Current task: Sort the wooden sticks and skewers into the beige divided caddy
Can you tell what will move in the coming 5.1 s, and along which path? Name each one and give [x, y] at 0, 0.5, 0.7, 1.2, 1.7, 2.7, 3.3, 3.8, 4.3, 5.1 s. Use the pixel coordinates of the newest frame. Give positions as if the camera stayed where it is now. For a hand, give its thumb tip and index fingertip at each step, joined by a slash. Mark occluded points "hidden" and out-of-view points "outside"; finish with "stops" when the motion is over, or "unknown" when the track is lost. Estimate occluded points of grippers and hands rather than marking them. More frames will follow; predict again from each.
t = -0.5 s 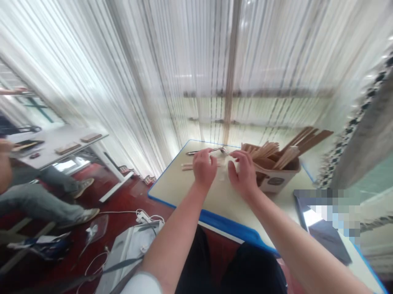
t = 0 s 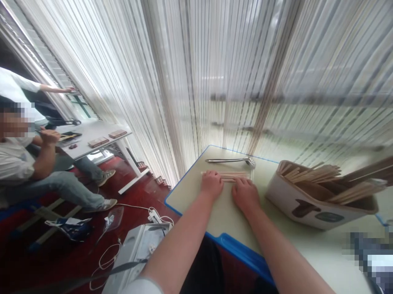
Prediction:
wooden stick: [227, 180] [229, 183] [227, 180] [277, 168] [322, 163] [299, 175] hidden hidden hidden hidden
wooden stick: hidden hidden hidden [220, 175] [220, 175] [220, 175] [230, 175] [228, 179] [238, 172] [337, 167]
left hand: [221, 180]/[221, 179] [223, 186]/[222, 185] [225, 189]/[224, 189] [302, 194]/[298, 188] [360, 196]/[368, 190] [328, 197]/[340, 195] [225, 181]/[227, 175] [218, 178]/[219, 178] [232, 180]/[233, 178] [342, 203]/[352, 190]
right hand: [236, 186]/[235, 178] [237, 187]/[238, 186] [237, 188]/[238, 189] outside/[382, 192] outside [360, 186]/[352, 180] [242, 184]/[238, 178] [234, 182]/[232, 180] [259, 183]/[254, 171] outside

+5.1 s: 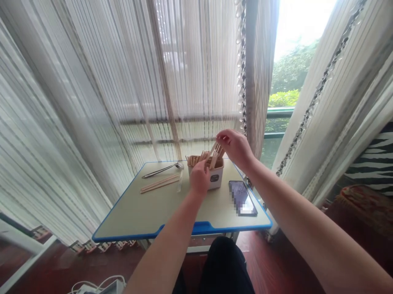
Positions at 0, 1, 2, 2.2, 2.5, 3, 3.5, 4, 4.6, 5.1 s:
wooden stick: [160, 185] [160, 185] [168, 186] [163, 183] [182, 170] [210, 160] [202, 165] hidden hidden hidden
left hand: [207, 168]/[209, 161] [181, 176]/[182, 170] [164, 190]/[163, 188] [160, 187]/[161, 185] [181, 175]/[183, 171] [206, 163]/[209, 161] [197, 170]/[198, 166] [187, 171]/[189, 167] [160, 184]/[160, 184] [161, 186]/[163, 185]
right hand: [220, 139]/[218, 139] [194, 163]/[189, 158] [174, 182]/[175, 183] [172, 180]/[170, 178] [187, 167]/[184, 163] [213, 151]/[210, 147] [205, 160]/[205, 157] [203, 157]/[202, 152] [172, 180]/[171, 179] [173, 181]/[175, 181]

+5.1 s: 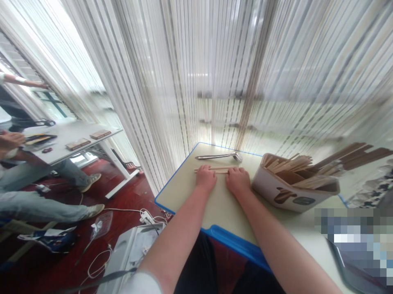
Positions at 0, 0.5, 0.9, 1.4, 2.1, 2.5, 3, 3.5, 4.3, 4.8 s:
wooden stick: [221, 172] [223, 176] [263, 172] [377, 187] [326, 184] hidden hidden hidden hidden hidden
thin wooden skewer: [221, 168] [221, 168] [221, 168] [221, 168] [221, 168] [221, 168] [216, 169] [240, 169] [340, 171] [308, 171]
left hand: [214, 174]/[215, 173] [216, 175]/[215, 175] [246, 171]/[247, 170] [317, 179]/[312, 176] [296, 183]/[299, 177] [262, 171]/[263, 167] [207, 169]/[207, 164] [204, 169]/[205, 169] [302, 175]/[304, 172] [286, 178]/[291, 173]
right hand: [228, 174]/[230, 173] [233, 176]/[233, 175] [278, 174]/[270, 170] outside/[381, 162] [340, 175]/[325, 171] [325, 173]/[313, 164] [224, 177]/[222, 171] [229, 177]/[227, 174] [389, 167]/[376, 166] [331, 166]/[322, 159]

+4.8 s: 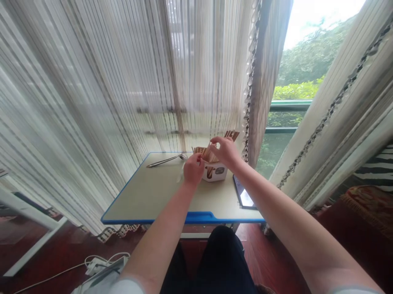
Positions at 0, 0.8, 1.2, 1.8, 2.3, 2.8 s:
left hand: [201, 159]/[203, 155] [181, 174]/[177, 174] [177, 174]/[177, 176] [177, 173]/[178, 174] [172, 160]/[178, 159] [182, 167]/[184, 168]

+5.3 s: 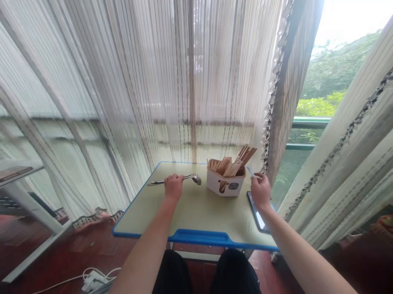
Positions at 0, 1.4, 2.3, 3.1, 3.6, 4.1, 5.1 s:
steel soup ladle: [177, 179] [185, 183] [284, 170] [255, 169] [252, 170] [253, 171] [256, 171]
steel slotted ladle: [177, 180] [184, 190] stops
long-handled steel utensil: [177, 180] [181, 193] stops
left hand: [183, 179]/[184, 177] [185, 185]/[188, 179] [257, 178]/[264, 167] [246, 177]/[249, 169] [251, 185]/[253, 182] [235, 188]/[236, 186] [183, 192]/[186, 188]

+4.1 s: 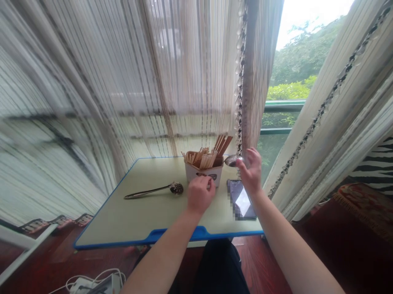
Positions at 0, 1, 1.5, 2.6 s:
steel slotted ladle: [157, 189] [157, 188] [157, 191] [177, 183]
left hand: [209, 181]/[210, 179] [158, 191]/[162, 186] [158, 191]/[160, 191] [178, 185]/[179, 180]
right hand: [239, 162]/[247, 153] [173, 190]/[172, 181] [169, 194]/[170, 183] [192, 187]/[195, 174]

